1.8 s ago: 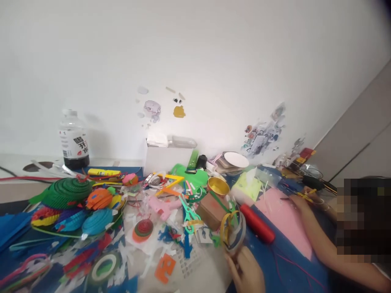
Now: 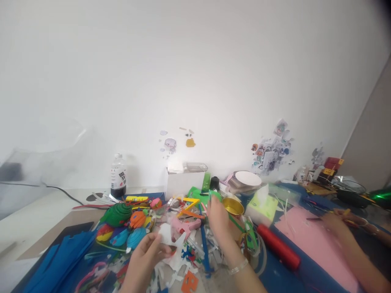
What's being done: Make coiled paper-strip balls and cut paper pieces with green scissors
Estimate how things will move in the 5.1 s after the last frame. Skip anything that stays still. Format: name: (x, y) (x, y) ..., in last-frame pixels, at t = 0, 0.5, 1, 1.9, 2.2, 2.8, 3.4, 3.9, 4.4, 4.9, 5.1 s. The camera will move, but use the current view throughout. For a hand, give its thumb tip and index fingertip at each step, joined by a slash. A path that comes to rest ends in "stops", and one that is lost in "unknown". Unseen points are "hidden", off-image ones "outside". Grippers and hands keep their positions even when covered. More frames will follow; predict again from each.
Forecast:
green scissors: (211, 199) (189, 225) (194, 219) (174, 241) (177, 238) (179, 235) (179, 233) (178, 234) stops
white paper piece: (172, 243) (179, 251) (182, 232) (151, 208) (163, 213) (164, 213) (164, 211) (164, 215) (164, 219) (163, 217) (165, 220)
left hand: (164, 232)/(161, 239) (183, 241)/(180, 247) (190, 227)/(186, 234) (156, 219)/(153, 221) (166, 222)/(163, 228) (170, 223)/(165, 230) (169, 221)/(167, 228) (172, 225)/(165, 237) (172, 226)/(163, 237) (169, 224)/(165, 234) (171, 224)/(167, 235)
right hand: (211, 202)/(210, 201) (188, 219)/(181, 220) (192, 229)/(184, 213) (171, 258)/(167, 241) (172, 255)/(168, 240) (175, 246)/(170, 239) (174, 244)/(170, 239) (174, 247)/(170, 241) (176, 248)/(176, 254) (173, 246)/(166, 242) (174, 246)/(166, 241)

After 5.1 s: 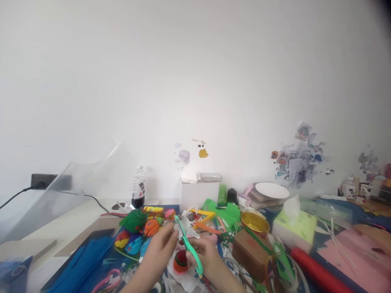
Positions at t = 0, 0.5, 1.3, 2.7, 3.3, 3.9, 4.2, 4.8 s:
green scissors: (187, 243) (186, 239) (186, 240) (207, 223) (199, 235) (197, 236) stops
white paper piece: (178, 229) (178, 227) (179, 230) (196, 218) (191, 220) (189, 224) stops
left hand: (182, 228)/(178, 240) (178, 225)/(175, 241) (184, 230)/(180, 244) (200, 219)/(194, 228) (192, 225)/(189, 235) (189, 225)/(187, 236) (189, 226)/(186, 237) (189, 225)/(183, 236)
right hand: (184, 253)/(177, 248) (182, 255)/(184, 260) (185, 253)/(185, 257) (201, 226)/(199, 232) (195, 242)/(187, 236) (195, 244)/(186, 240) (192, 244)/(185, 242) (189, 244)/(185, 245)

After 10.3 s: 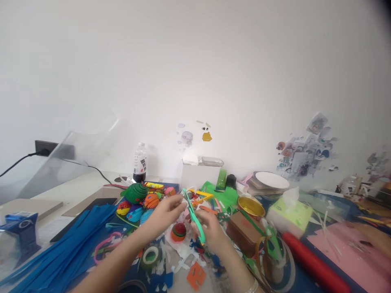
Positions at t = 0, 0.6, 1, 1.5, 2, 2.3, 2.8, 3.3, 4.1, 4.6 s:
left hand: (188, 202)/(179, 211) (189, 204)/(181, 214) (190, 203)/(184, 213) (186, 203)/(182, 211) (185, 206)/(179, 213) (189, 207)/(184, 217) (187, 203)/(185, 211) (187, 203)/(187, 209) (187, 204)/(185, 213) (185, 206)/(180, 213)
right hand: (189, 222)/(188, 228) (189, 224)/(188, 227) (188, 219)/(186, 218) (185, 221)/(184, 218) (188, 224)/(190, 229) (187, 218)/(186, 216) (185, 221)/(185, 218) (192, 214)/(184, 217) (186, 220)/(185, 219) (195, 216)/(187, 226)

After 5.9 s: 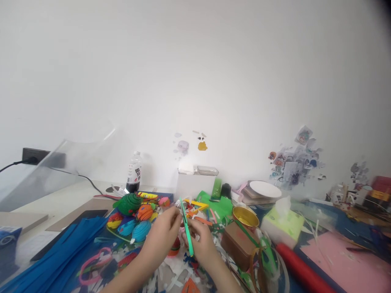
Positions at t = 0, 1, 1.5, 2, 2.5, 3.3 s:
right hand: (180, 233)/(179, 232) (179, 235)/(176, 229) (180, 234)/(178, 221) (179, 234)/(178, 231) (177, 233)/(177, 224) (179, 234)/(178, 229)

